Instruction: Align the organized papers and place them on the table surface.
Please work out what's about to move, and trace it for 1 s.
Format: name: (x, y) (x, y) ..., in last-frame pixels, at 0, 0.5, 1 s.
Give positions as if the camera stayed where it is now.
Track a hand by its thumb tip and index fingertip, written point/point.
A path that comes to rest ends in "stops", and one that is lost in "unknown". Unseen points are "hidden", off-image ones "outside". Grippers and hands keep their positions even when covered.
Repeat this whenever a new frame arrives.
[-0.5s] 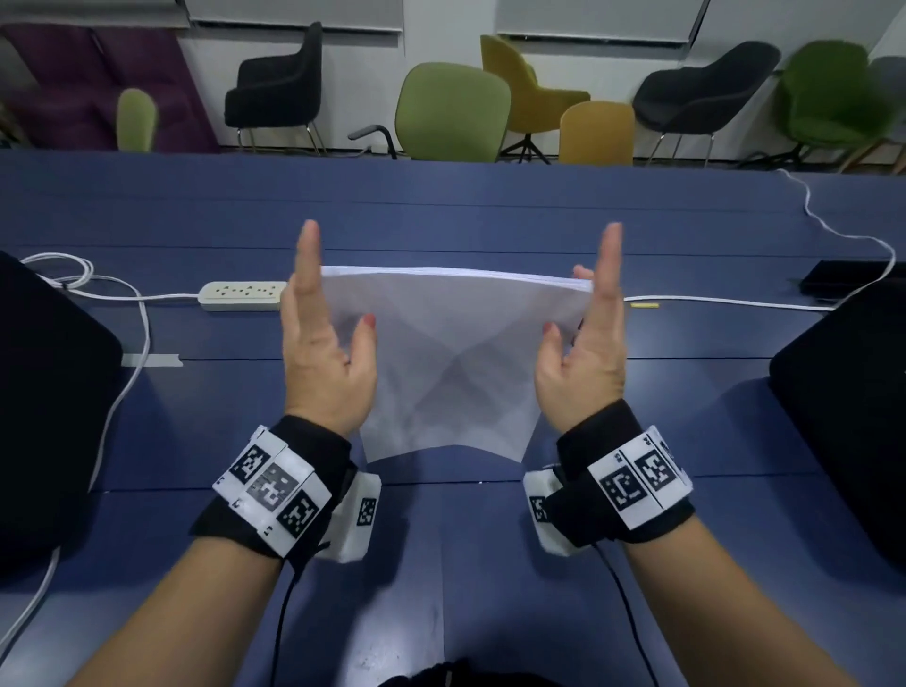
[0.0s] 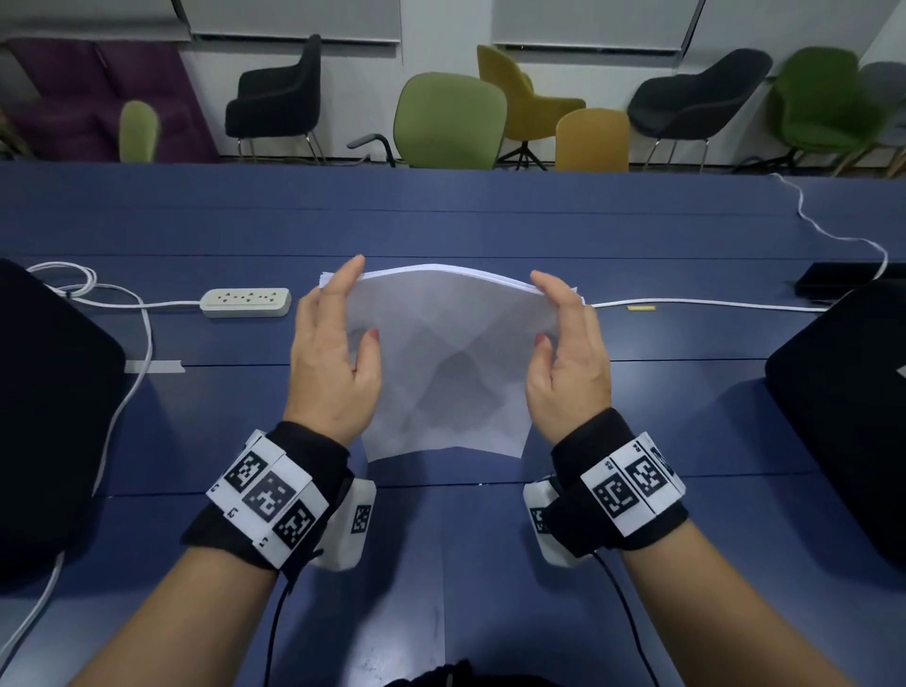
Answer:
left hand: (367, 330)/(357, 257) (393, 328)/(400, 307) (380, 420)/(377, 401)
right hand: (547, 341)/(540, 268) (513, 345)/(511, 330) (508, 431)/(513, 417)

